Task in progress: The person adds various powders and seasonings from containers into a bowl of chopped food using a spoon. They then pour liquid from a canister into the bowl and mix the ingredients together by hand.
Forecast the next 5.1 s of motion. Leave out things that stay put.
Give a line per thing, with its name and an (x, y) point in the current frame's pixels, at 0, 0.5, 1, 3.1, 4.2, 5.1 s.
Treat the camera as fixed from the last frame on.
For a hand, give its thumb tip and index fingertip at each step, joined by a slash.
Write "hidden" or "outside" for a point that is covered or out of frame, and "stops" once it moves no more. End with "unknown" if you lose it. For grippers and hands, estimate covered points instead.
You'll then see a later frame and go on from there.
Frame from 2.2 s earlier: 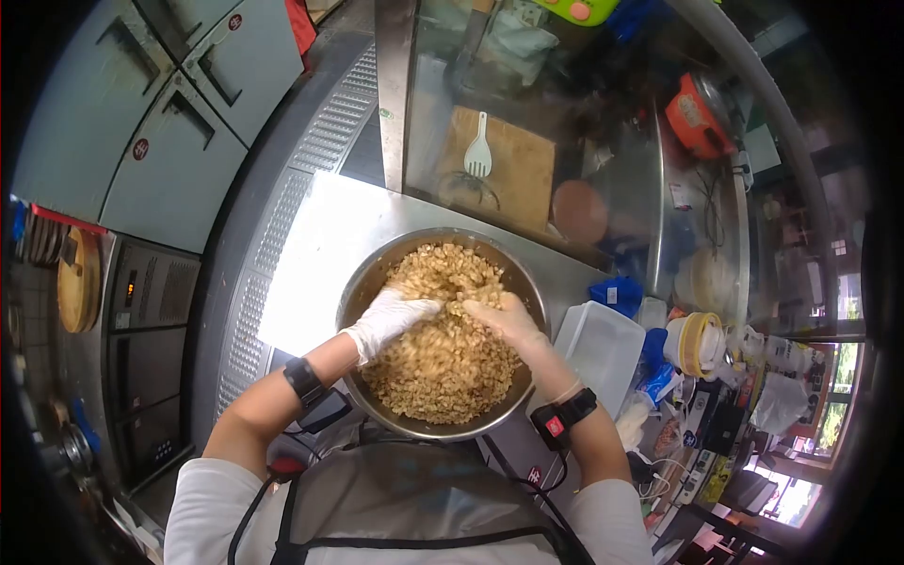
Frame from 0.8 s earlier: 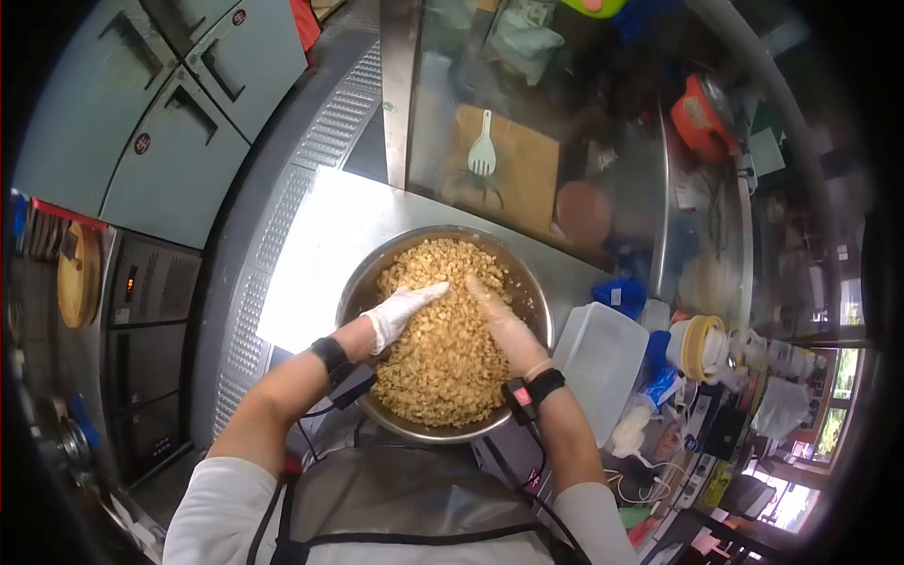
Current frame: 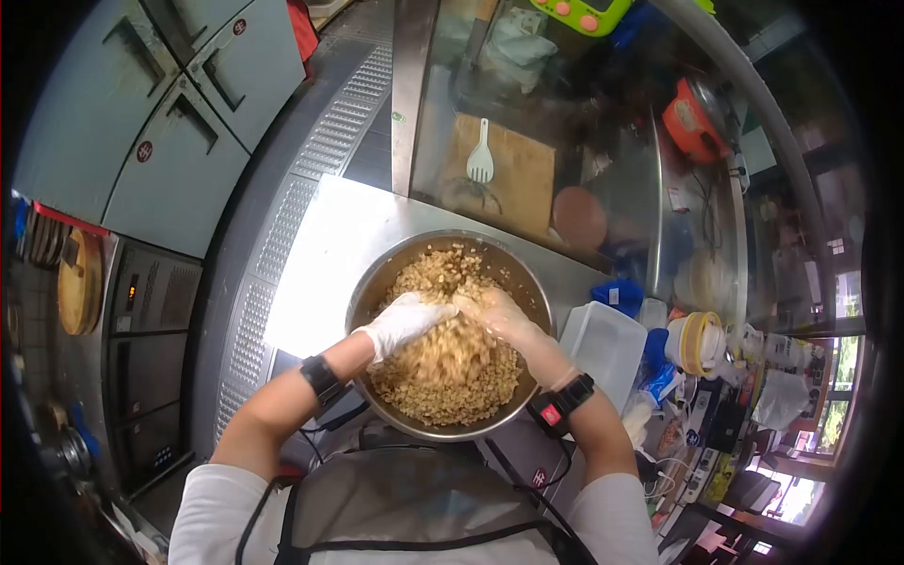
left hand: (451, 304)/(437, 304) (441, 313)/(435, 304) (444, 321)/(446, 325) (443, 319)/(454, 331) (421, 341)/(425, 339) (427, 344)/(449, 358)
right hand: (455, 298)/(458, 300) (435, 294)/(449, 294) (485, 345)/(476, 338) (496, 329)/(468, 330) (502, 354)/(483, 352) (482, 355)/(452, 353)

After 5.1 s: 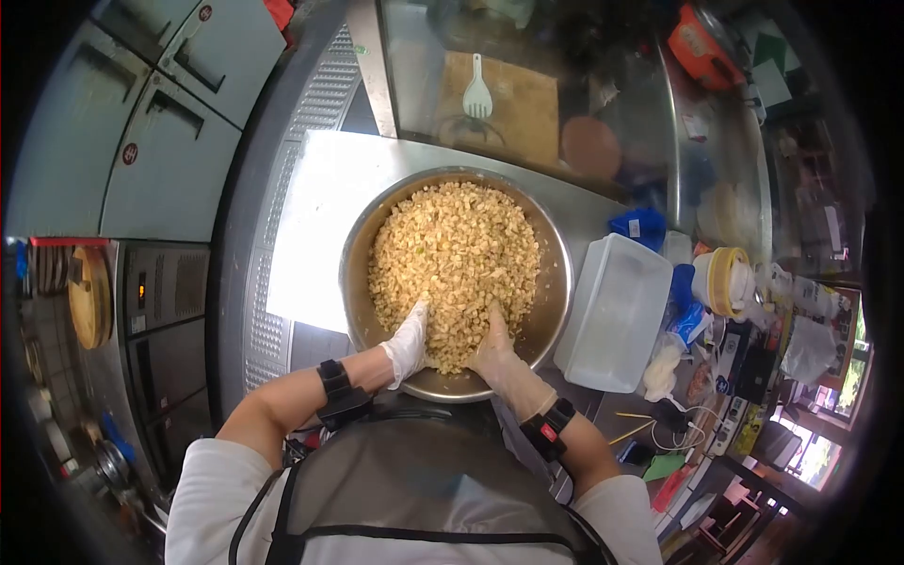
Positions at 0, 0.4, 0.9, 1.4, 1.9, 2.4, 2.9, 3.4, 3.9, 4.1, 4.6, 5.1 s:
chopped food mixture: (453, 271) (459, 273) (454, 274) (456, 273) (445, 260) (450, 286) (458, 291) (454, 287) (448, 289) (446, 290) (451, 294) (455, 284)
left hand: (430, 294)/(458, 306) (410, 296)/(421, 282) (429, 241)/(434, 239) (408, 218)/(413, 226) (450, 279)/(450, 248) (427, 210)/(437, 210) (416, 303)/(413, 266) (427, 268)/(423, 241) (438, 272)/(437, 245) (429, 231)/(410, 222) (460, 276)/(456, 241) (444, 242)/(433, 231)
right hand: (493, 300)/(462, 300) (553, 287)/(531, 263) (524, 262)/(508, 242) (516, 234)/(507, 217) (497, 277)/(485, 244) (456, 219)/(448, 216) (400, 252)/(404, 250) (507, 252)/(500, 246) (473, 274)/(480, 240) (472, 228)/(482, 204) (480, 288)/(489, 266) (502, 202)/(493, 207)

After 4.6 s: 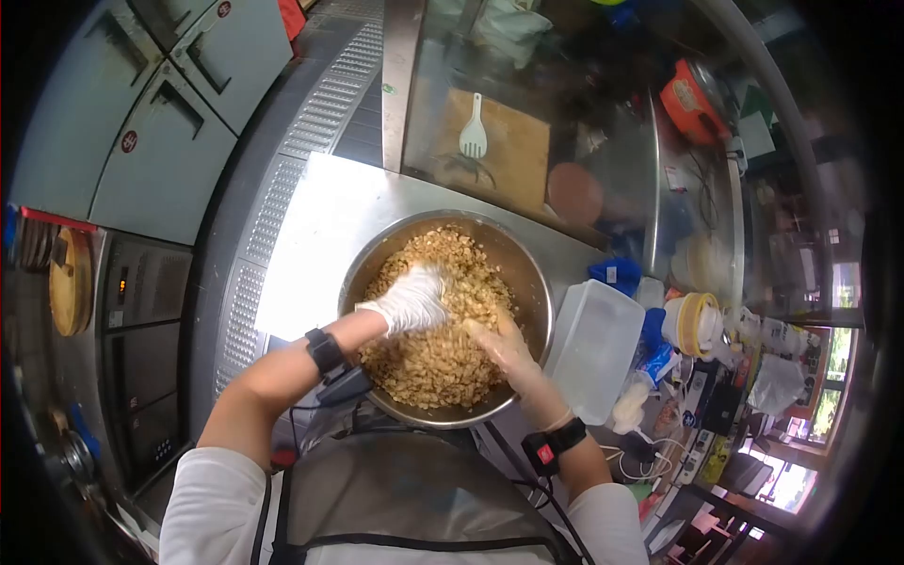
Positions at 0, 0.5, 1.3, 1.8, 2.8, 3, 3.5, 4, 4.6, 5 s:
chopped food mixture: (442, 328) (445, 319) (423, 309) (424, 305) stops
left hand: (452, 311)/(449, 278) (436, 278)/(425, 266) (423, 238)/(426, 243) (414, 244)/(412, 245) (420, 276)/(416, 271) (415, 253)/(411, 249) (417, 266)/(414, 270) (425, 295)/(422, 292) (433, 291)/(429, 283) (412, 292)/(403, 290)
right hand: (471, 324)/(478, 304) (498, 247)/(487, 249) (468, 262)/(453, 239) (444, 248)/(449, 230) (452, 289)/(456, 276) (457, 271)/(466, 259) (458, 282)/(467, 278) (457, 295)/(452, 293) (445, 290)/(448, 266) (439, 326)/(455, 296)

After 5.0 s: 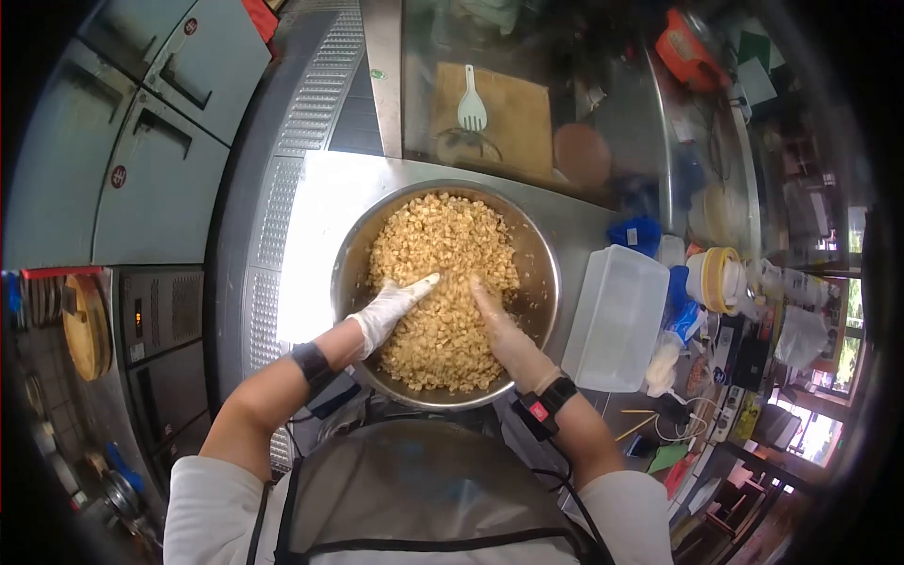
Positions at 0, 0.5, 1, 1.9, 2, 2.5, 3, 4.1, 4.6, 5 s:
left hand: (433, 282)/(423, 279) (427, 284)/(427, 277) (456, 281)/(454, 280) (409, 298)/(416, 289) (423, 301)/(411, 292) (447, 301)/(444, 289) (451, 315)/(451, 311) (428, 331)/(427, 325) (450, 330)/(450, 315) (445, 348)/(447, 350)
right hand: (466, 314)/(478, 280) (483, 284)/(493, 262) (472, 288)/(477, 260) (491, 294)/(498, 287) (477, 306)/(482, 297) (470, 284)/(474, 275) (443, 300)/(453, 295) (454, 327)/(483, 312) (458, 313)/(465, 295) (449, 338)/(430, 343)

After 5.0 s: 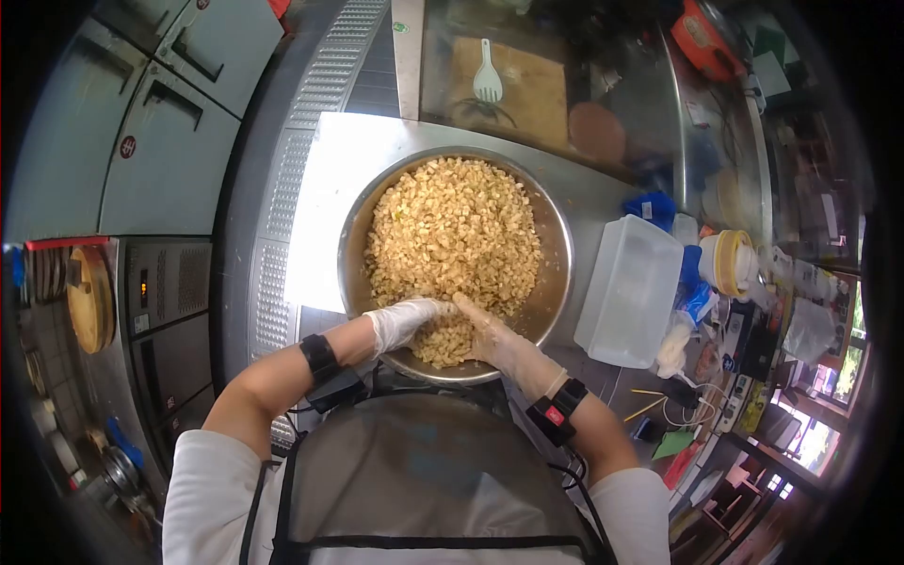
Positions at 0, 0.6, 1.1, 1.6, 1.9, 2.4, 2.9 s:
left hand: (457, 310)/(459, 314) (456, 216)/(457, 178) (444, 262)/(419, 227) (436, 232)/(422, 217) (483, 208)/(487, 220) (449, 233)/(421, 196) (478, 235)/(478, 237)
right hand: (462, 300)/(442, 306) (534, 278)/(526, 274) (532, 203)/(512, 187) (537, 232)/(532, 214) (508, 224)/(504, 207) (502, 209)/(507, 182) (499, 239)/(504, 222)

